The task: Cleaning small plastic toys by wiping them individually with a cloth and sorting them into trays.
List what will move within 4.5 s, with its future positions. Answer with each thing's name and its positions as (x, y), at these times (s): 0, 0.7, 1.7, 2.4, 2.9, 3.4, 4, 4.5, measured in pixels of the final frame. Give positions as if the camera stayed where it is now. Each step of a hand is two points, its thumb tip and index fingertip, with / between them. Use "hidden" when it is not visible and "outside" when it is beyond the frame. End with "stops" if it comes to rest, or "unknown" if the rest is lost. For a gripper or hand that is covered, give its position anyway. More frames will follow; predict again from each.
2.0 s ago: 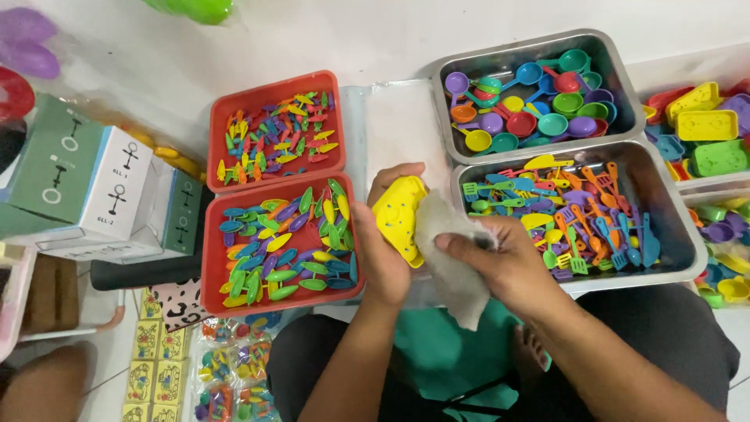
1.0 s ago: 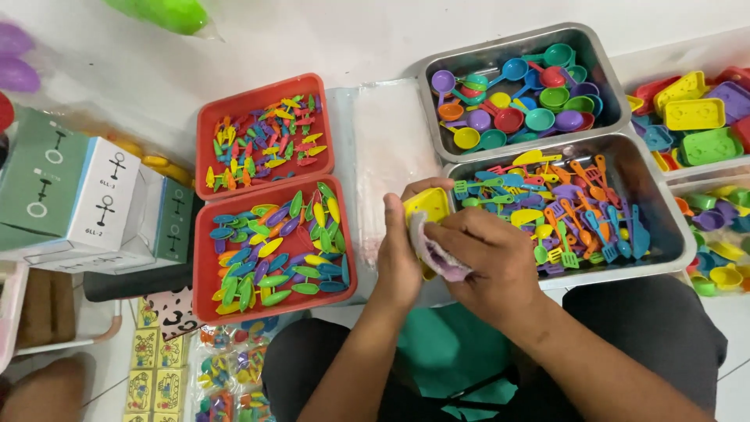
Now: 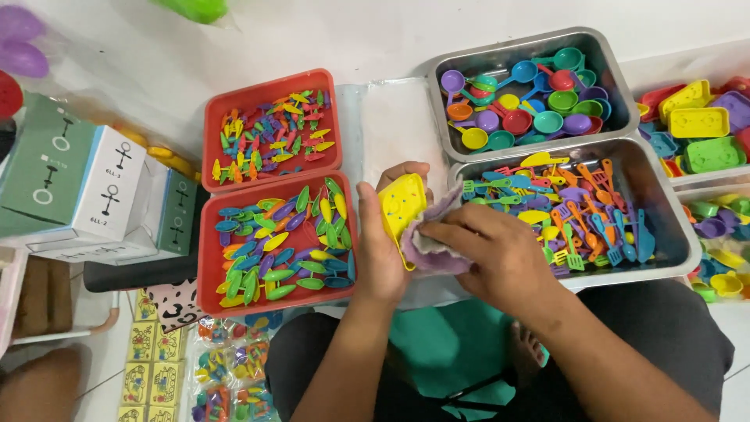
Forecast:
grey and purple cloth: (434, 240) (523, 179) (490, 204) (391, 198) (384, 173) (378, 147) (389, 140) (412, 167)
yellow toy stove: (403, 215) (415, 156) (400, 182) stops
small yellow toy pot: hidden hidden hidden hidden hidden hidden (428, 148) (460, 161)
left hand: (349, 185)/(419, 167) (454, 156)/(409, 123) (490, 224)/(481, 191) (376, 201)/(367, 167) unknown
right hand: (454, 241)/(426, 228) (532, 175)/(529, 154) (512, 211)/(512, 182) outside outside (747, 254)/outside (416, 173)/(421, 132) (449, 180)/(460, 136)

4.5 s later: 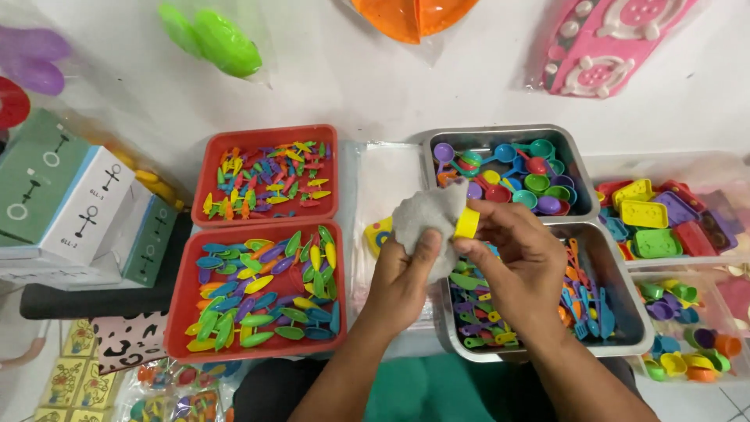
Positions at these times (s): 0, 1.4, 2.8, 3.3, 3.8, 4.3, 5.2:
grey and purple cloth: (427, 223) (420, 204) (428, 224) (422, 217) (427, 218) (413, 216) (445, 237)
small yellow toy pot: (466, 223) (442, 227) (461, 206) (448, 230) (467, 208) (451, 220) (474, 239)
left hand: (439, 232)/(448, 249) (408, 217)/(414, 245) (419, 231)/(446, 248) (411, 225)/(424, 256) (440, 232)/(443, 292) (423, 217)/(430, 274) (438, 273)/(451, 272)
right hand: (455, 238)/(469, 201) (434, 240)/(444, 207) (452, 229)/(461, 186) (442, 245)/(446, 205) (452, 227)/(458, 186) (447, 236)/(443, 226) (499, 225)/(472, 245)

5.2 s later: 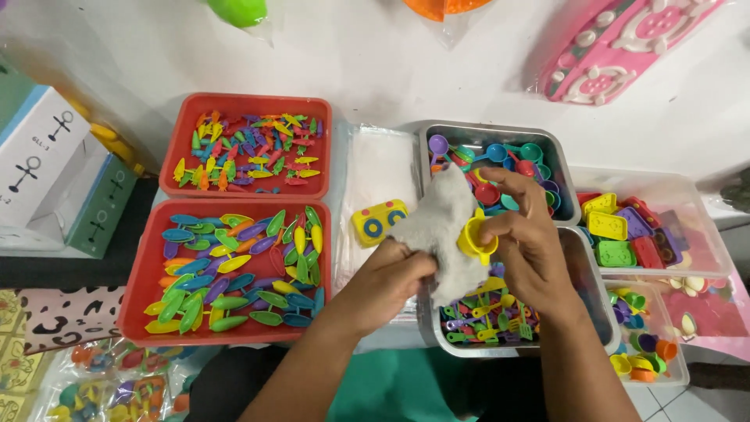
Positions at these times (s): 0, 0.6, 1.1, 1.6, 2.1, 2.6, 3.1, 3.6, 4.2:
grey and purple cloth: (443, 232) (424, 218) (415, 206) (428, 230) (422, 215) (413, 219) (314, 179) (292, 176) (340, 185)
small yellow toy pot: (476, 237) (445, 228) (445, 219) (455, 227) (448, 222) (438, 224) (402, 214) (394, 220) hidden
left hand: (431, 268)/(444, 268) (435, 244)/(437, 233) (431, 232)/(431, 212) (439, 232)/(433, 237) (419, 230)/(415, 238) (410, 225)/(409, 221) (270, 154)/(309, 153) (303, 169)/(288, 159) (340, 191)/(345, 198)
right hand: (502, 225)/(474, 243) (494, 224)/(474, 219) (448, 239)/(450, 221) (461, 232)/(466, 223) (448, 234)/(446, 214) (443, 221)/(442, 208) (408, 206)/(402, 198) (387, 246)/(369, 210) (408, 206)/(396, 164)

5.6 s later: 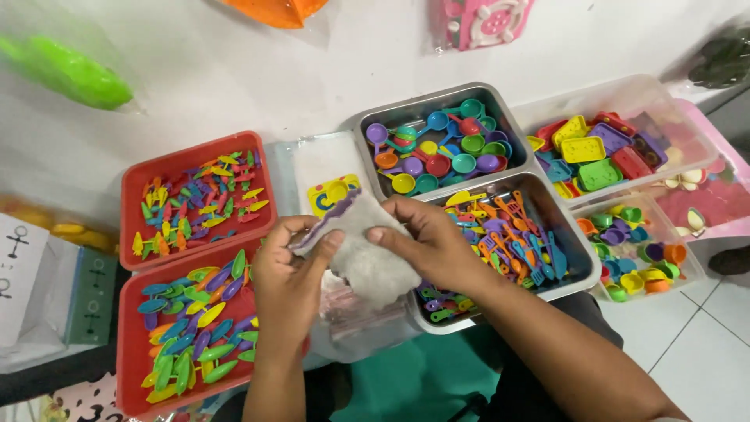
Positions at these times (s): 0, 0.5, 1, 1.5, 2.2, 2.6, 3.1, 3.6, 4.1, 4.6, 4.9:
grey and purple cloth: (366, 246) (337, 240) (263, 220) (239, 227) (225, 231) (222, 239) (221, 231) (294, 227) (349, 233) (352, 241) (383, 271)
blue toy frying pan: (437, 121) (437, 121) (437, 121) (437, 121) (437, 121) (417, 140) (388, 168) (351, 203) hidden hidden hidden
left hand: (341, 235)/(328, 229) (315, 232)/(329, 217) (235, 219)/(247, 192) (206, 213)/(219, 198) (203, 213)/(221, 210) (203, 208)/(228, 221) (199, 214)/(231, 219) (297, 236)/(329, 251) (347, 237)/(328, 204) (338, 246)/(349, 216) (366, 272)/(377, 245)
right hand: (372, 239)/(372, 236) (364, 244)/(366, 212) (535, 196)/(531, 143) (555, 145)/(597, 209) (463, 152)/(451, 153) (417, 138)/(404, 133) (423, 134)/(434, 125) (355, 229)/(354, 229) (371, 252)/(366, 246) (383, 245)/(376, 253) (394, 260)/(396, 264)

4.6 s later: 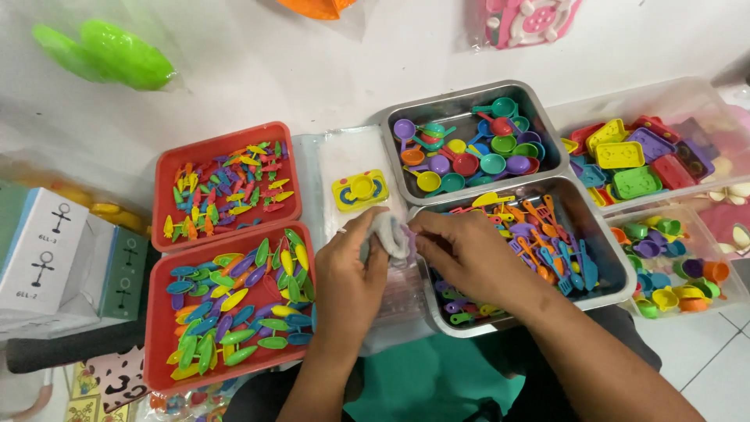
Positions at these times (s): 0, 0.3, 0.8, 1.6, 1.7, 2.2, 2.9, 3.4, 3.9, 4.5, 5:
grey and purple cloth: (390, 237) (420, 269) (360, 233) (388, 248) (392, 250) (391, 247) (370, 231) (337, 244) (255, 231) (284, 221) (325, 213)
blue toy frying pan: hidden hidden hidden (396, 234) (400, 232) hidden hidden (463, 176) (378, 212) stops
left hand: (375, 241)/(388, 210) (403, 268)/(415, 241) (362, 229)/(364, 219) (363, 237)/(384, 212) (369, 242)/(388, 219) (369, 239)/(379, 216) (354, 229)/(348, 253) (327, 249)/(333, 250) (269, 231)/(252, 204) (295, 214)/(305, 191) (309, 199)/(309, 186)
right hand: (421, 242)/(415, 249) (433, 259)/(434, 262) (396, 257)/(373, 253) (422, 242)/(404, 241) (425, 238)/(407, 235) (417, 241)/(398, 241) (417, 217)/(404, 210) (440, 189)/(431, 183) (376, 237)/(386, 221) (516, 194)/(515, 181) (508, 247)/(502, 232)

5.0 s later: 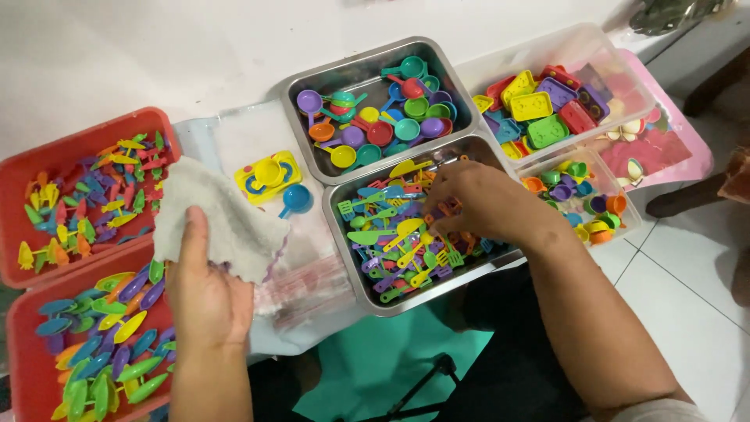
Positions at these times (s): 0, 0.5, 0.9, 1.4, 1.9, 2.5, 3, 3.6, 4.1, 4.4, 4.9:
grey and purple cloth: (220, 220) (236, 223) (305, 232) (315, 262) (294, 245) (287, 234) (342, 254) (339, 266) (334, 255) (310, 256) (309, 255)
orange toy utensil set: hidden (445, 195) (378, 246) (355, 256) (338, 227) (351, 237) hidden hidden hidden (341, 286) (357, 278)
left hand: (192, 207)/(196, 191) (247, 211)/(236, 196) (313, 228)/(325, 248) (309, 244)/(310, 232) (318, 237)/(311, 229) (289, 259)/(319, 215) (328, 255)/(335, 236) (325, 265)/(316, 280) (317, 247)/(323, 260) (301, 240)/(313, 250) (297, 240)/(314, 243)
right hand: (432, 226)/(425, 211) (450, 178)/(445, 167) (378, 214)/(379, 205) (353, 219)/(343, 206) (356, 221)/(344, 181) (343, 206)/(350, 187) (342, 230)/(344, 212) (358, 222)/(351, 213) (352, 232)/(331, 223) (342, 244)/(307, 230) (347, 241)/(342, 226)

